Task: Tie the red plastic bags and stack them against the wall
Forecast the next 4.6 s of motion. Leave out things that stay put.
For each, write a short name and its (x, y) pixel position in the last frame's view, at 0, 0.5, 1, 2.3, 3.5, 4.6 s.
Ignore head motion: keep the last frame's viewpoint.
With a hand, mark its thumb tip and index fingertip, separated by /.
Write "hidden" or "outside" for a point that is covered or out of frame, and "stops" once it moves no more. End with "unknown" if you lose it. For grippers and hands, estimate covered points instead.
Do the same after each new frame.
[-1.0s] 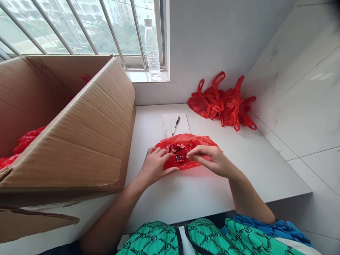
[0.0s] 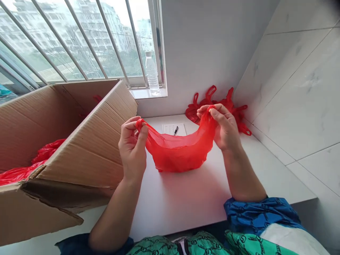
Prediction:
red plastic bag: (178, 152) (175, 161) (173, 159) (173, 168) (172, 172) (173, 173)
left hand: (147, 129)/(145, 127) (167, 132)/(185, 133) (170, 133)/(174, 130) (149, 146)/(145, 143) (172, 172)/(171, 160) (173, 173)/(172, 162)
right hand: (212, 111)/(205, 111) (175, 139)/(172, 134) (179, 134)/(176, 142) (209, 186)/(204, 182) (170, 181)/(171, 155) (170, 181)/(171, 158)

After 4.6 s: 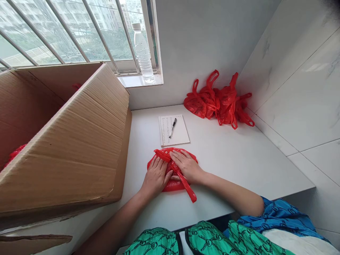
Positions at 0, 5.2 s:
red plastic bag: (172, 170) outside
left hand: (172, 170)/(170, 158) outside/(20, 169)
right hand: (170, 179)/(169, 155) outside

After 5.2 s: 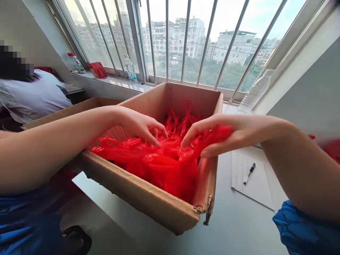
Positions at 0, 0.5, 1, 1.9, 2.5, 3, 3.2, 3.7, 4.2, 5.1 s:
red plastic bag: (165, 161) (161, 167) (161, 167) hidden hidden hidden hidden hidden hidden hidden
red plastic bag: hidden (299, 163) (299, 163) (300, 151) (339, 190) (261, 198) (266, 194) (267, 206) (277, 215) (256, 200)
left hand: (160, 145)/(165, 141) (166, 151)/(169, 145) outside (278, 246)/(276, 253) (280, 217)/(272, 202) (260, 189)/(255, 185) (268, 200)/(260, 184) (269, 214)/(266, 196) (273, 207)/(260, 192) (269, 203)/(260, 200)

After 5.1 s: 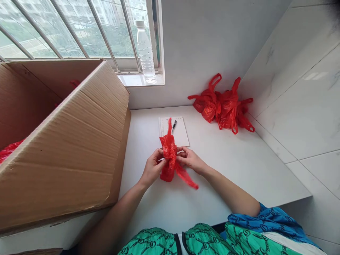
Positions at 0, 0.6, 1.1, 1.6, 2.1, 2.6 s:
red plastic bag: (169, 159) (178, 156) (177, 155) (179, 160) (182, 153) (174, 156)
left hand: (170, 158)/(168, 158) (166, 155)/(163, 158) (167, 157)/(164, 153) (167, 158)/(164, 160) (157, 155)/(153, 162) (181, 164)/(181, 146)
right hand: (174, 157)/(174, 153) (184, 151)/(182, 147) (185, 149)/(181, 145) (183, 160)/(181, 157) (194, 147)/(189, 140) (180, 159)/(178, 146)

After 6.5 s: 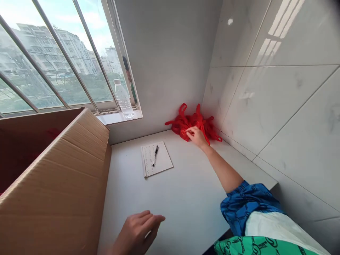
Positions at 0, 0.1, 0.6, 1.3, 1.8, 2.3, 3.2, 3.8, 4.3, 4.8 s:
red plastic bag: (197, 121) (197, 121) (198, 125) (165, 175) (161, 183) (162, 184) (167, 188) (172, 191) stops
left hand: (155, 223)/(163, 223) (158, 218)/(165, 218) (163, 203)/(168, 205) (153, 183)/(150, 173) (155, 186)/(153, 182) unknown
right hand: (185, 137)/(183, 137) (191, 130)/(189, 130) (199, 119)/(198, 119) (171, 170)/(174, 168) (169, 180)/(166, 169) (176, 172)/(176, 172) (172, 172)/(176, 174) (166, 189)/(165, 172) stops

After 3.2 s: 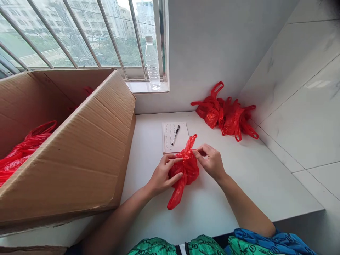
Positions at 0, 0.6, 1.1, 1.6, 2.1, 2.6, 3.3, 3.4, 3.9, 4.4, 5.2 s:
red plastic bag: (184, 168) (187, 171) (187, 172) (187, 172) (187, 172) (187, 170) (183, 164) (181, 165) (181, 159) (182, 159) (193, 164)
left hand: (181, 173)/(184, 160) (186, 183)/(184, 159) stops
right hand: (191, 155)/(195, 158) (180, 168)/(182, 151) (180, 168)/(182, 152) (180, 167)/(182, 152) (180, 167)/(183, 153) (198, 150)/(195, 142) (203, 147)/(199, 144) (203, 146)/(197, 143) (189, 164)/(186, 151) (190, 160)/(186, 149) (195, 148)/(176, 152)

